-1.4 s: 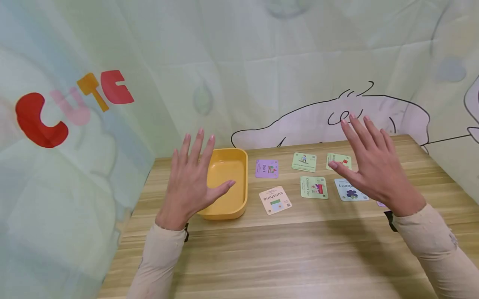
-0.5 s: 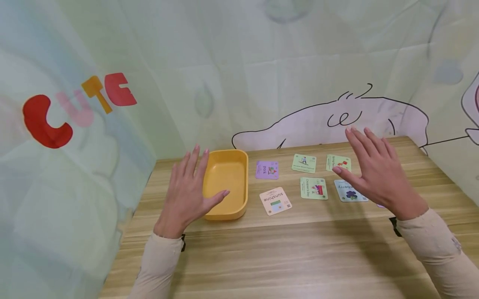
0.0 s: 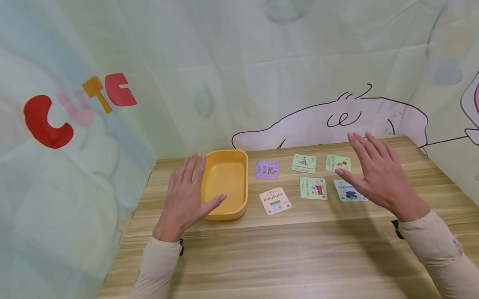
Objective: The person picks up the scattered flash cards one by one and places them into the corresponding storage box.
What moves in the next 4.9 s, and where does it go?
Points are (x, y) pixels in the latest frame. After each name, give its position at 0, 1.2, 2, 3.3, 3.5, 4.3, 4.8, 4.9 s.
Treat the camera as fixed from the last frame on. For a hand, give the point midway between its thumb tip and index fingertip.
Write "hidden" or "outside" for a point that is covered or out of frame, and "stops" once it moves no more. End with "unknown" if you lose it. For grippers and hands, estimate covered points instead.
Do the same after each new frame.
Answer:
left hand: (206, 177) (188, 181) (188, 187) stops
right hand: (332, 154) (337, 158) (339, 159) (343, 166) (346, 166) (356, 176) (362, 182) (363, 185)

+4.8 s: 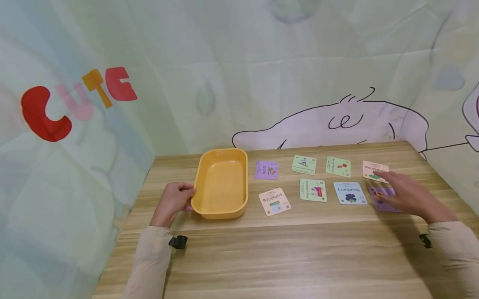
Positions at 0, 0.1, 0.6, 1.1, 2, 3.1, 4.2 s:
right hand: (362, 185) (362, 188) (364, 195) (365, 198) (366, 197) (369, 196) (372, 195)

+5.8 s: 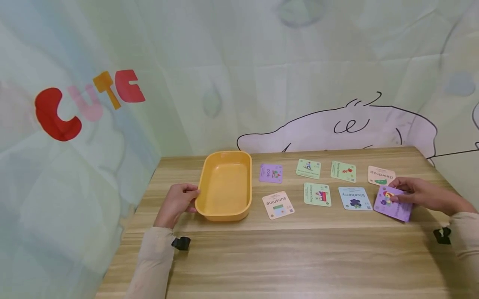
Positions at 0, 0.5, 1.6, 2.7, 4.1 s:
purple flash card with colorful picture: (394, 203) (390, 196) (384, 191) (375, 182) (371, 180)
right hand: (377, 195) (376, 188) (367, 181) (362, 173) (360, 170)

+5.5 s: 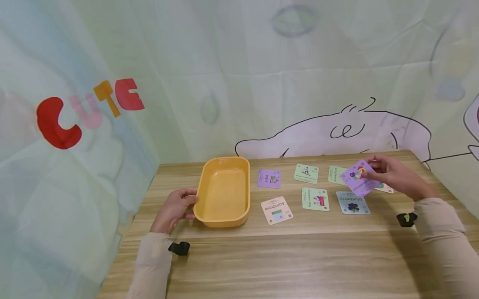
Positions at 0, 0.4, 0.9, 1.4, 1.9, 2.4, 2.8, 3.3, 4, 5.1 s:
purple flash card with colorful picture: (361, 179) (356, 177) (349, 175) (343, 174) (340, 173) (333, 171) (327, 170) (319, 170) (307, 168) (283, 173)
right hand: (350, 170) (344, 168) (338, 167) (333, 166) (330, 165) (323, 164) (317, 163) (311, 162) (299, 161) (274, 164)

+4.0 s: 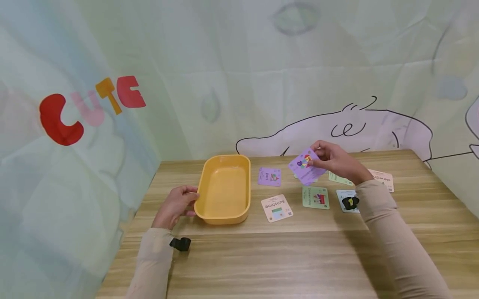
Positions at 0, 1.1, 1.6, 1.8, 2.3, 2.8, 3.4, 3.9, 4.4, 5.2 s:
purple flash card with colorful picture: (308, 166) (283, 171) (272, 174) (269, 173) (262, 173) (256, 174) (250, 177) (244, 179) (241, 181) (235, 184)
right hand: (300, 159) (275, 162) (264, 165) (261, 165) (255, 165) (249, 166) (242, 169) (237, 171) (233, 173) (227, 176)

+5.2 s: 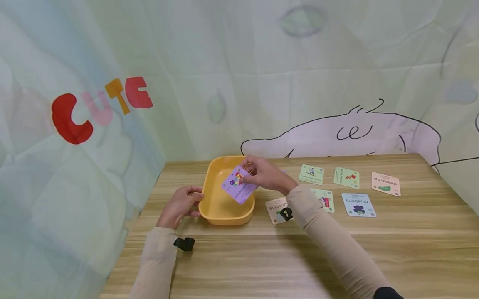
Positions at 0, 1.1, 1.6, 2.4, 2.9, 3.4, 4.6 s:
purple flash card with colorful picture: (239, 184) (233, 189) (231, 191) (229, 193) (228, 195) (227, 197) (230, 194)
right hand: (232, 176) (226, 181) (224, 184) stops

